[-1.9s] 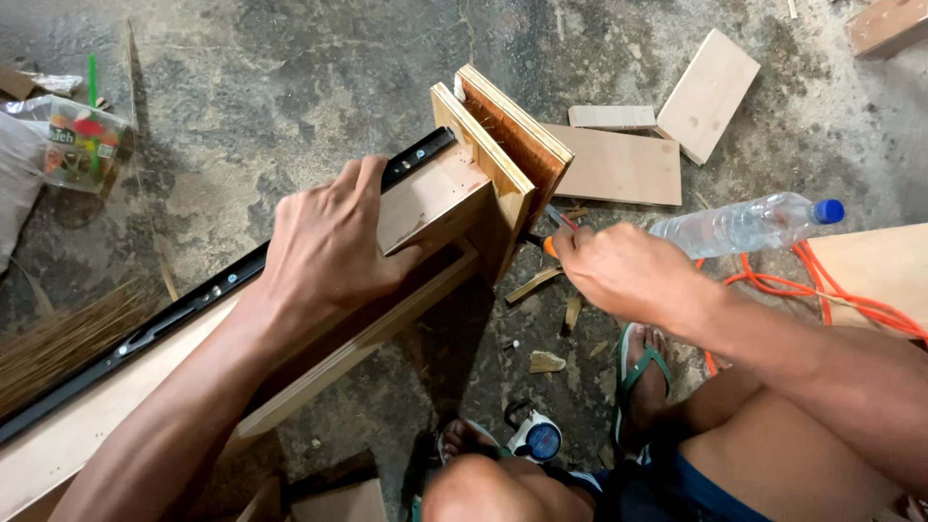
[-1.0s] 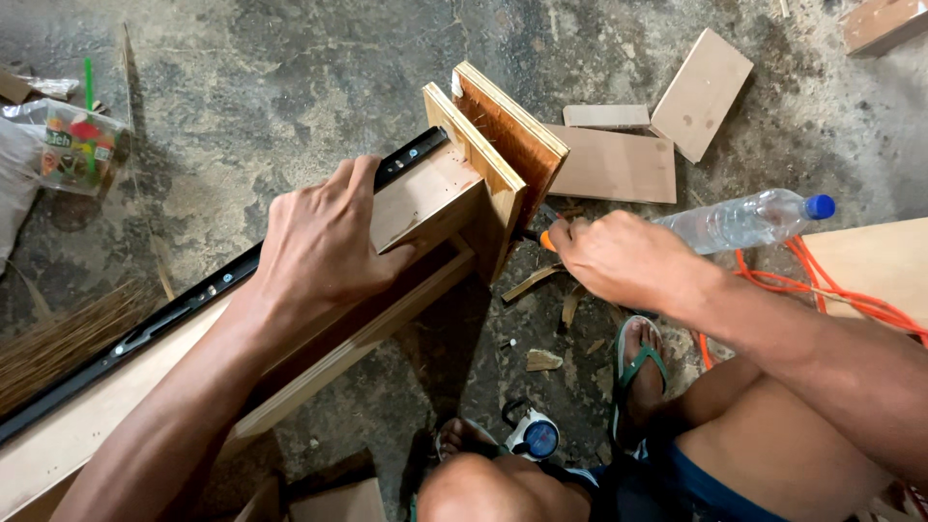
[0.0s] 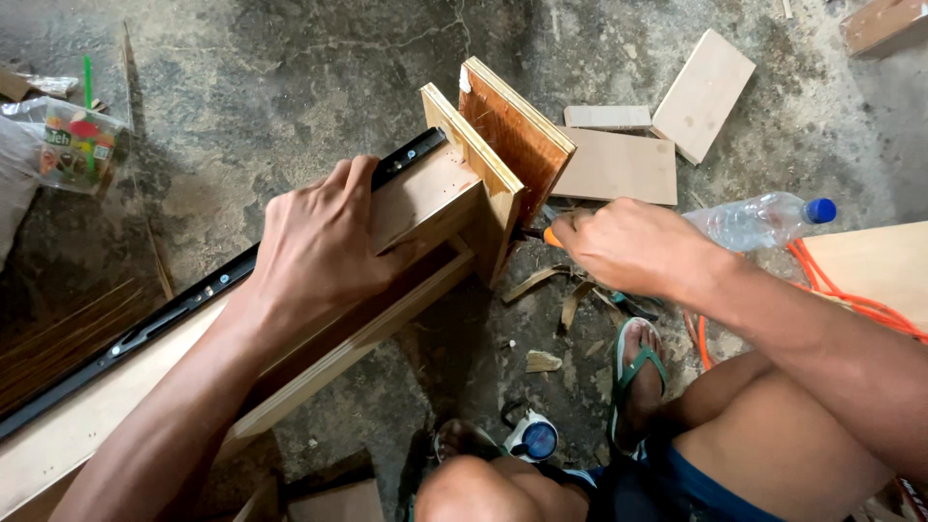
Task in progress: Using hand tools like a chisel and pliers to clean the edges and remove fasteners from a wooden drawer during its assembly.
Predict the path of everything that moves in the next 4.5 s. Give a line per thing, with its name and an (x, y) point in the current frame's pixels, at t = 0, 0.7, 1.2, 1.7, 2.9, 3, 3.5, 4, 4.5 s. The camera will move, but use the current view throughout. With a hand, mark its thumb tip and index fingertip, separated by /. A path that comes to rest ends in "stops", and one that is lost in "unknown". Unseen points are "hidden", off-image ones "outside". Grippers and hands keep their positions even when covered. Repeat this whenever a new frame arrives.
wooden drawer with black metal slide: (286, 322) (309, 316) (337, 338) (354, 358) (351, 341) (352, 339) (342, 338) (332, 340) (254, 384)
orange-handled chisel: (548, 235) (639, 220) (696, 221) (675, 273) (631, 172) (621, 172) (629, 188) (645, 158) (619, 170)
reddish-brown plywood panel: (516, 149) (535, 162) (544, 171) (533, 213) (540, 132) (536, 137) (555, 134) (555, 121) (513, 181)
left hand: (409, 263)/(368, 178) (408, 265)/(379, 180) (424, 288)/(396, 189) (448, 324)/(411, 239) (421, 278)/(373, 191) (422, 277)/(370, 189) (412, 283)/(365, 198) (444, 275)/(355, 196) (329, 345)/(271, 255)
right hand: (572, 235)/(571, 226) (606, 236)/(600, 227) (635, 239)/(608, 230) (608, 313)/(581, 294) (581, 202)/(572, 203) (574, 198)/(566, 198) (574, 219)/(571, 204) (591, 198)/(590, 177) (574, 210)/(572, 183)

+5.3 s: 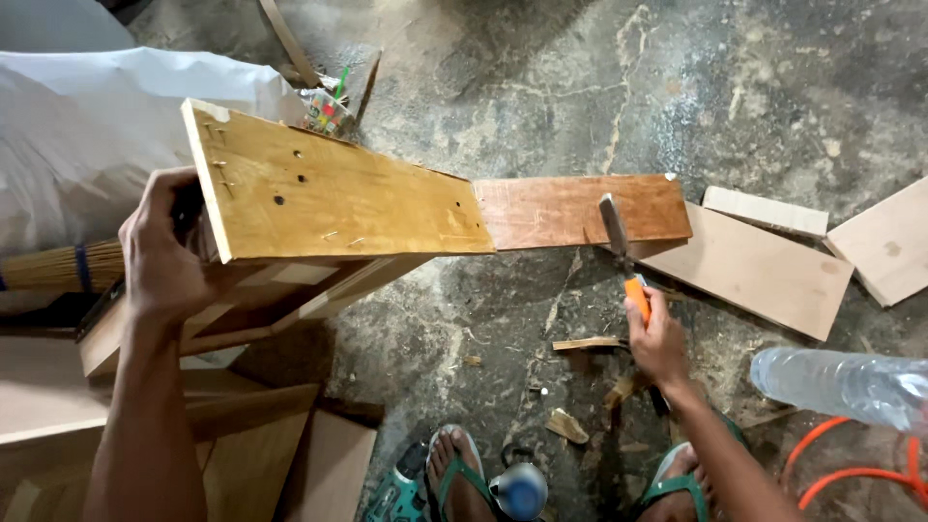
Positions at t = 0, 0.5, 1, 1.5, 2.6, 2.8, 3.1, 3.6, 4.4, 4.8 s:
wooden drawer with black metal slide: (268, 258) (272, 264) (263, 244) (350, 273) (327, 304) (328, 303) (328, 300) (315, 299) (359, 281) (326, 293)
orange-handled chisel: (626, 267) (626, 266) (586, 317) (564, 395) stops
reddish-brown plywood panel: (583, 210) (586, 218) (577, 225) (577, 225) (577, 225) (577, 225) (576, 223) (663, 202) (704, 220) (704, 220)
left hand: (269, 255)/(205, 180) (284, 255)/(225, 178) (246, 232)/(173, 171) (327, 280)/(317, 207) (409, 327)/(398, 251) (413, 329)/(398, 255) (413, 327)/(398, 257) (418, 326)/(401, 255) (381, 308)/(337, 246) (350, 313)/(318, 243)
right hand: (630, 301)/(637, 294) (624, 306)/(626, 292) (597, 346)/(596, 337) (604, 424)/(601, 405) (676, 281)/(683, 278) (673, 245)/(693, 247) (671, 228)/(683, 236) (725, 288)/(726, 294) (717, 447)/(736, 421) (701, 439)/(725, 414)

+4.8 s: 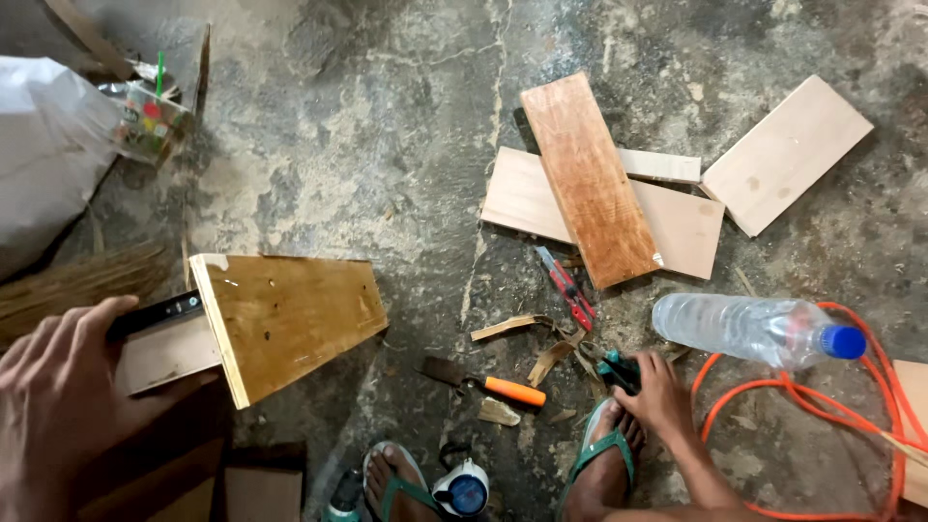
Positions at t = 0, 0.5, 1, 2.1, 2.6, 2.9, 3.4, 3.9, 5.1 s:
wooden drawer with black metal slide: (160, 362) (81, 379) (87, 367) (76, 325) (73, 329) (75, 330) (90, 335) (85, 338) (83, 345)
green-handled pliers: (615, 370) (631, 389) (580, 356) (375, 329) (364, 332) (369, 335) (379, 336) (364, 333) (449, 324)
left hand: (202, 378)/(131, 303) (236, 368)/(153, 297) (247, 351)/(161, 274) (252, 303)/(184, 225) (255, 306)/(182, 228) (260, 306)/(187, 233) (261, 311)/(191, 239) (266, 309)/(190, 239) (269, 314)/(195, 243)
right hand: (616, 388)/(633, 360) (627, 390)/(626, 397) (580, 366)/(565, 377) (372, 345)/(370, 349) (366, 365)/(380, 344) (377, 372)/(377, 367) (398, 369)/(385, 356) (380, 370)/(372, 361) (434, 343)/(440, 342)

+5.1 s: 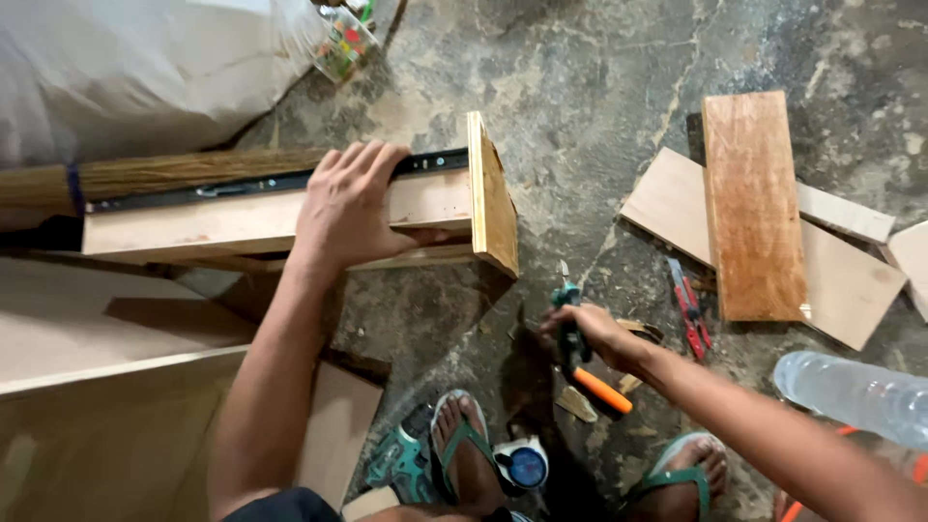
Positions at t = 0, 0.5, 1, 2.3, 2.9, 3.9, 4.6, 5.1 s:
green-handled pliers: (568, 307) (568, 330) (521, 290) (529, 296) (527, 298) (570, 330) (546, 296) (526, 241)
right hand: (544, 321)/(546, 323) (562, 332)/(565, 336) (504, 314)/(497, 302) (498, 325)/(501, 318) (517, 322)/(509, 316) (566, 352)/(544, 344) (531, 311)/(524, 304) (522, 263)/(519, 237)

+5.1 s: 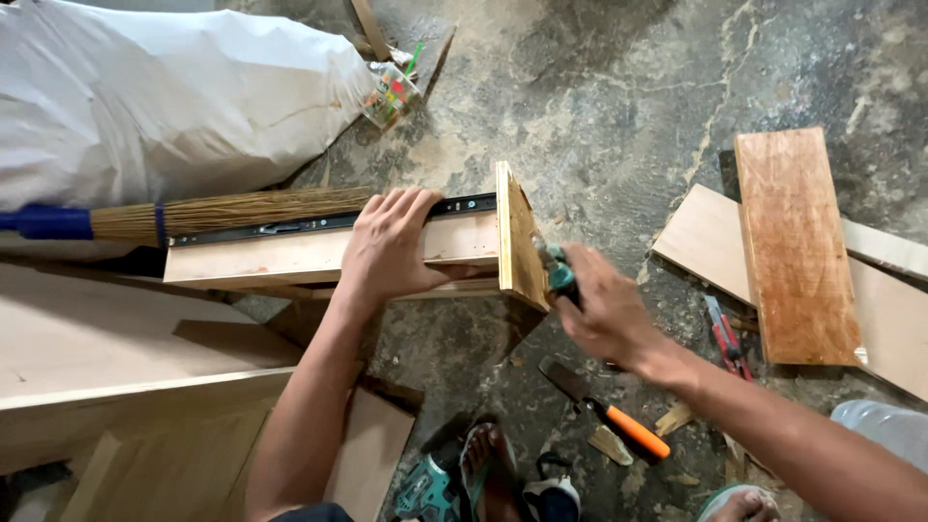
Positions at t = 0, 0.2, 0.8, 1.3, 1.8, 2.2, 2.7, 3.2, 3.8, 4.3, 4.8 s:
wooden drawer with black metal slide: (355, 254) (352, 254) (336, 264) (337, 261) (339, 260) (339, 261) (335, 263) (344, 258) stops
green-handled pliers: (558, 274) (547, 267) (544, 263) (552, 265) (553, 270) (556, 275) (546, 262) (603, 318) (613, 376) (562, 261) (540, 249)
right hand: (554, 296)/(552, 271) (546, 296)/(544, 263) (534, 292)/(531, 272) (547, 299)/(537, 309) (547, 304)/(540, 301) (552, 304)/(540, 305) (533, 294)/(538, 271) (590, 333)/(590, 346) (605, 386)/(612, 393) (540, 272)/(545, 256) (525, 274)/(530, 257)

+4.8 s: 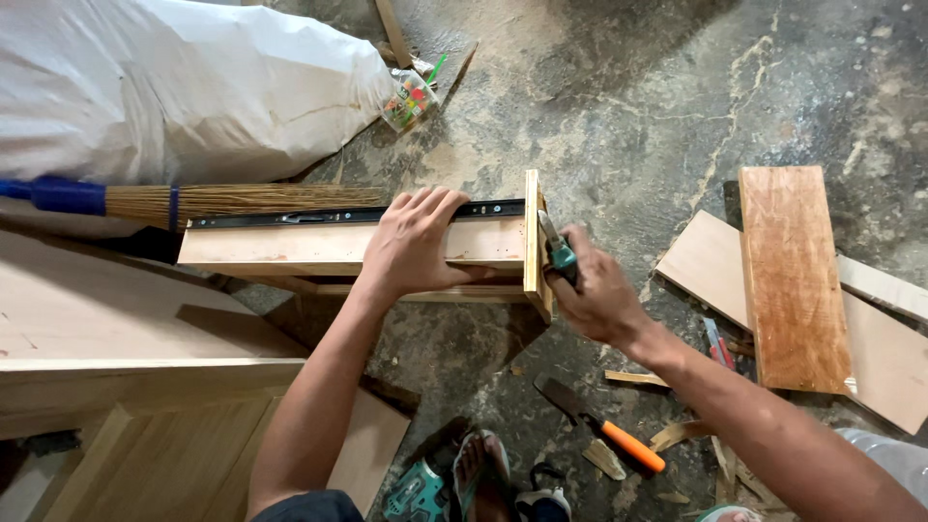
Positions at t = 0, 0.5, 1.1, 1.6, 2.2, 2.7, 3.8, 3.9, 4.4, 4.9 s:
green-handled pliers: (560, 255) (568, 262) (577, 270) (610, 362) (596, 274) (564, 232) (565, 226) (568, 224) (556, 225) (566, 229)
right hand: (544, 279)/(549, 263) (565, 287)/(557, 285) (569, 293)/(556, 295) (607, 371)/(597, 380) (579, 296)/(569, 280) (551, 251)/(554, 223) (555, 249)/(552, 236) (555, 254)/(553, 248) (539, 248)/(547, 230) (557, 255)/(562, 263)

